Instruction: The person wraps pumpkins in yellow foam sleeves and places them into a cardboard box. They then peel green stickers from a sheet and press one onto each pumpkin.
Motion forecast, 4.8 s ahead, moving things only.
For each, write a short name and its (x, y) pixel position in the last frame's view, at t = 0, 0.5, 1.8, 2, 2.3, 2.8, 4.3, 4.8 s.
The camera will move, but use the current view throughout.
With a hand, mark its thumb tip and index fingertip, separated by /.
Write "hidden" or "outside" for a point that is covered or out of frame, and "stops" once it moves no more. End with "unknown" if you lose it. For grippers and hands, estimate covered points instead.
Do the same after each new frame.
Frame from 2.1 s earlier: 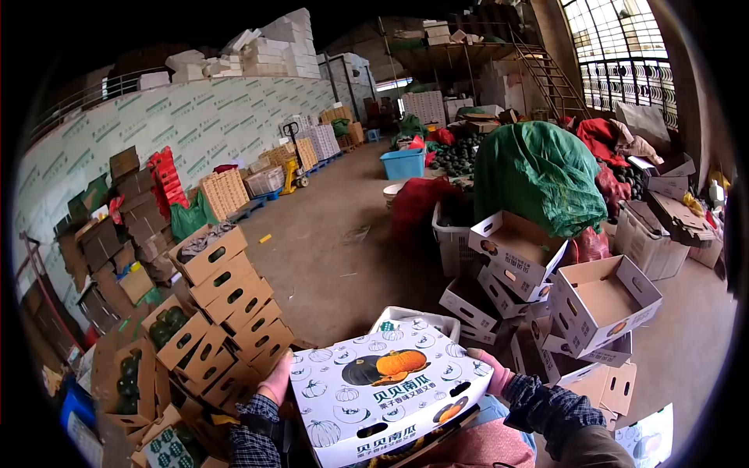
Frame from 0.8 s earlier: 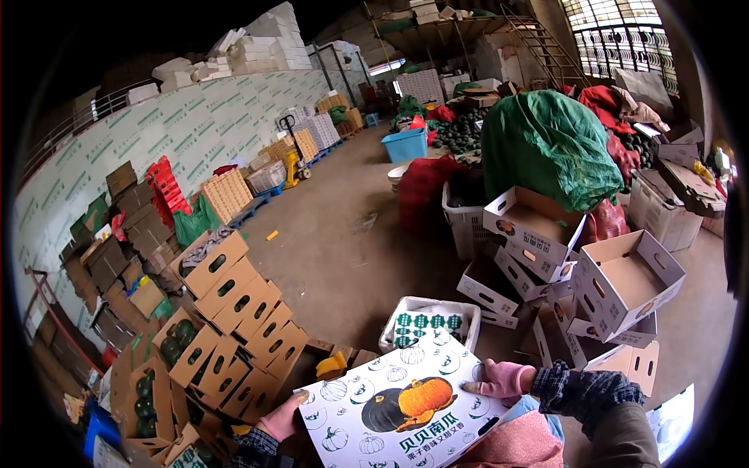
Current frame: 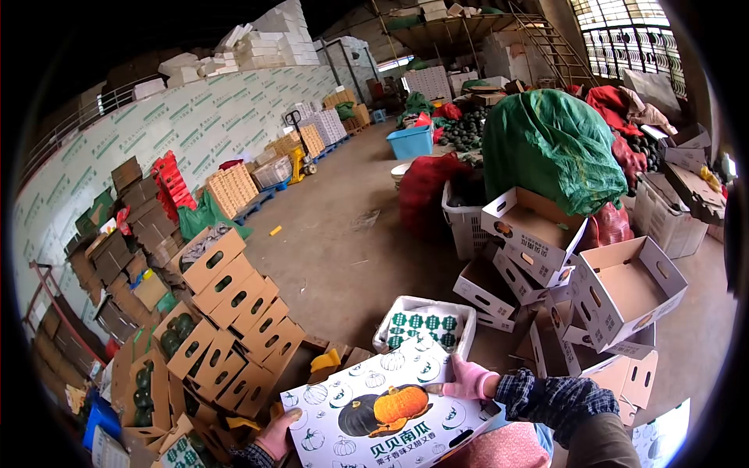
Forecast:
white printed pumpkin carton: (386, 412) (385, 414) (388, 420) (384, 418) (354, 443) (331, 465) (365, 436) (411, 415)
left hand: (296, 408)/(311, 405) (311, 440)/(327, 441) (315, 457)/(333, 457) outside outside outside outside (339, 463)/(361, 456)
right hand: (429, 385)/(452, 360) (431, 380)/(448, 354) (431, 367)/(448, 346) (412, 372)/(397, 331) (283, 416)/(286, 387) (307, 437)/(284, 393) (335, 414)/(321, 360) (460, 405)/(465, 380)

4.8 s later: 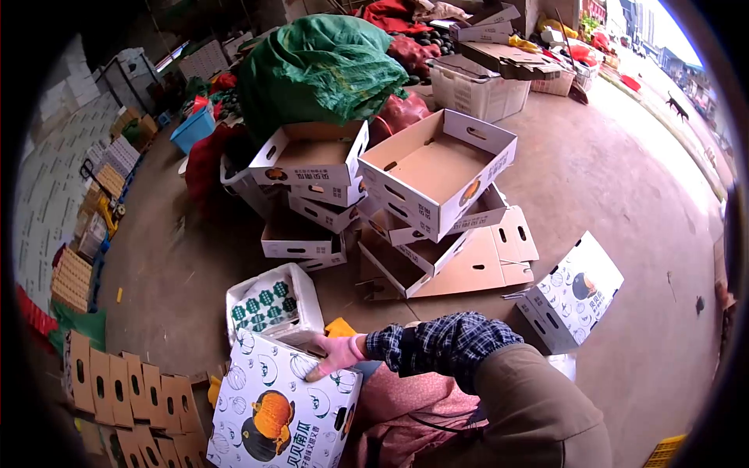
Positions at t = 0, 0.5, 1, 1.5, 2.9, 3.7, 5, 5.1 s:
white printed pumpkin carton: (281, 409) (320, 396) (540, 286) (582, 288) hidden hidden hidden hidden
bunch of yellow foam sleeves: hidden hidden (289, 408) (289, 408) (255, 448) (264, 463) (352, 456) (373, 452)
left hand: outside/(283, 467) (277, 439)/(289, 419) (433, 325)/(437, 294) (538, 349)/(529, 340) (221, 436)/(193, 434) (235, 466)/(228, 453) (288, 463)/(270, 456) outside/(325, 466)
right hand: (310, 378)/(307, 345) (387, 354)/(357, 342) (644, 281)/(615, 247) (567, 286)/(591, 265) (296, 466)/(235, 445) (268, 462)/(222, 451) (325, 441)/(316, 430) (342, 436)/(331, 428)

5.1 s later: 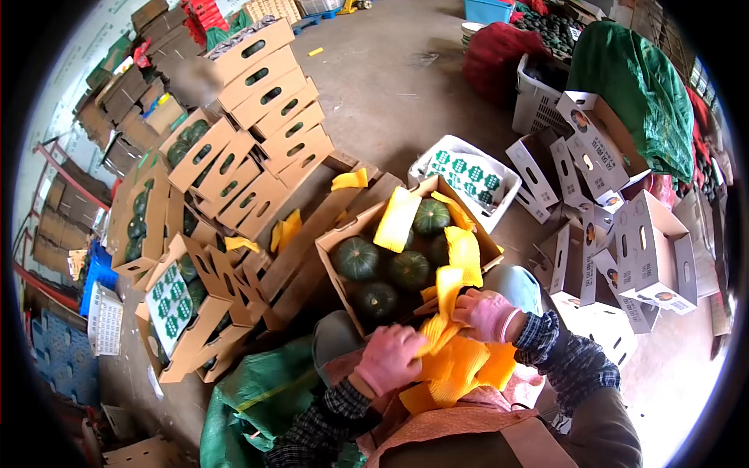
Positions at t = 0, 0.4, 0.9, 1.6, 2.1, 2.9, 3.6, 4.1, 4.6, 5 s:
bunch of yellow foam sleeves: (456, 365) (471, 359) (472, 351) (447, 344) stops
yellow foam sleeve: (463, 254) (463, 254) (484, 256) (439, 331) (447, 355) (450, 255) (409, 262) (411, 264) (407, 232) (409, 230)
dark green pumpkin: (441, 249) (441, 249) (441, 249) (441, 249) (441, 249) (441, 249) (409, 265) (411, 259) (409, 252) (410, 252)
left hand: (416, 352)/(422, 337) (429, 374)/(429, 366) (466, 360)/(461, 349) (437, 362)/(433, 344) (443, 365)/(434, 354) (435, 242)/(437, 243) (385, 247)/(379, 246) (376, 244)/(381, 243) (415, 277)/(397, 233) (418, 279)/(392, 228)
right hand: (461, 330)/(460, 315) (473, 313)/(474, 296) (497, 264)/(502, 261) (465, 337)/(462, 322) (450, 356)/(445, 334) (469, 230)/(461, 233) (422, 239)/(420, 234) (427, 224)/(430, 228) (431, 257)/(422, 231) (429, 249)/(429, 225)

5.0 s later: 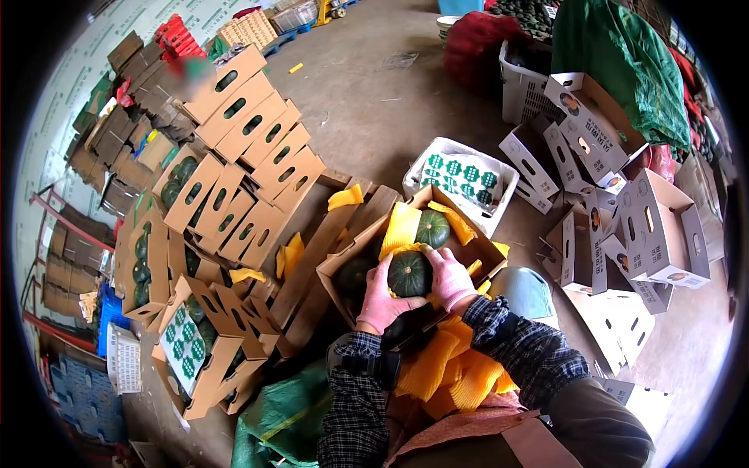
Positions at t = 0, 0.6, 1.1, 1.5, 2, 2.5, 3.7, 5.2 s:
yellow foam sleeve: (406, 252) (468, 234) (451, 245) (461, 259) stops
yellow foam sleeve: hidden hidden (354, 323) (417, 361) (424, 356) (443, 382) (411, 293) (470, 241)
dark green pumpkin: (410, 274) (473, 230) (457, 254) stops
dark green pumpkin: (407, 293) (407, 293) (407, 293) (407, 293) (407, 293) (407, 293) (407, 293) (464, 255)
left hand: (422, 298)/(389, 249) (447, 288)/(439, 282) (366, 331)/(350, 325) (440, 366)/(421, 336) (433, 370)/(428, 361) (433, 382)/(438, 368) (399, 266)/(399, 267) (429, 234)/(430, 238)
right hand: (430, 266)/(427, 241) (461, 251)/(461, 204) (436, 302)/(428, 266) (433, 356)/(439, 366) (447, 376)/(452, 366) (475, 374)/(463, 369) (429, 307)/(424, 283) (475, 220)/(478, 221)

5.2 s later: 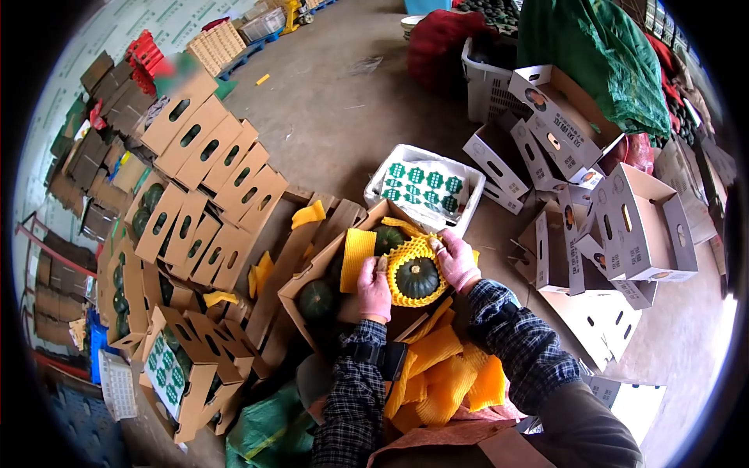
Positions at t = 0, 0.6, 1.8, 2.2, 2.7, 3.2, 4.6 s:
yellow foam sleeve: (414, 269) (423, 283) (371, 315) stops
yellow foam sleeve: hidden hidden hidden hidden (451, 348) (444, 370) (465, 401)
dark green pumpkin: (417, 277) (422, 285) (374, 311) stops
dark green pumpkin: hidden hidden (351, 340) (343, 337) (398, 293) (396, 302) (396, 302)
left hand: (381, 255)/(384, 258) (407, 278)/(407, 261) (364, 350)/(339, 308) (302, 331)/(344, 307) (420, 324)/(412, 304) (454, 409)/(446, 392) (446, 430)/(462, 410)
right hand: (429, 238)/(433, 237) (444, 277)/(440, 260) (406, 331)/(412, 315) (450, 360)/(447, 347) (487, 363)/(490, 356) (455, 371)/(461, 373) (459, 382)/(469, 377)

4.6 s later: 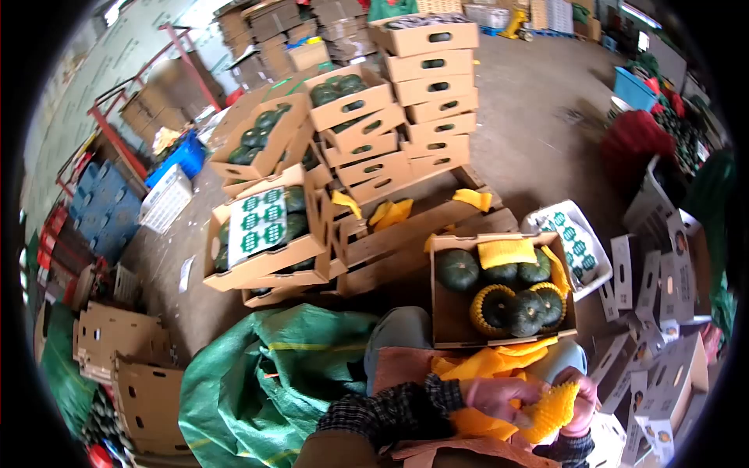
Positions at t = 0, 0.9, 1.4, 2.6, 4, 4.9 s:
yellow foam sleeve: (550, 412) (520, 309) (502, 307) (468, 305) (458, 312) (458, 312)
yellow foam sleeve: (507, 253) (507, 253) (507, 253) (507, 253) (532, 346) (518, 401)
dark green pumpkin: (524, 314) (516, 316) (502, 304) (472, 299) (461, 313) (461, 313)
left hand: (527, 427)/(542, 419) (512, 288)/(509, 288) (487, 275)/(486, 277) (458, 314)/(489, 267) (528, 371)/(525, 354) (517, 397)/(529, 381)
right hand: (557, 394)/(559, 396) (539, 303)/(542, 301) (528, 283)/(531, 286) (459, 329)/(476, 325) (533, 362)/(547, 346) (524, 398)/(522, 388)

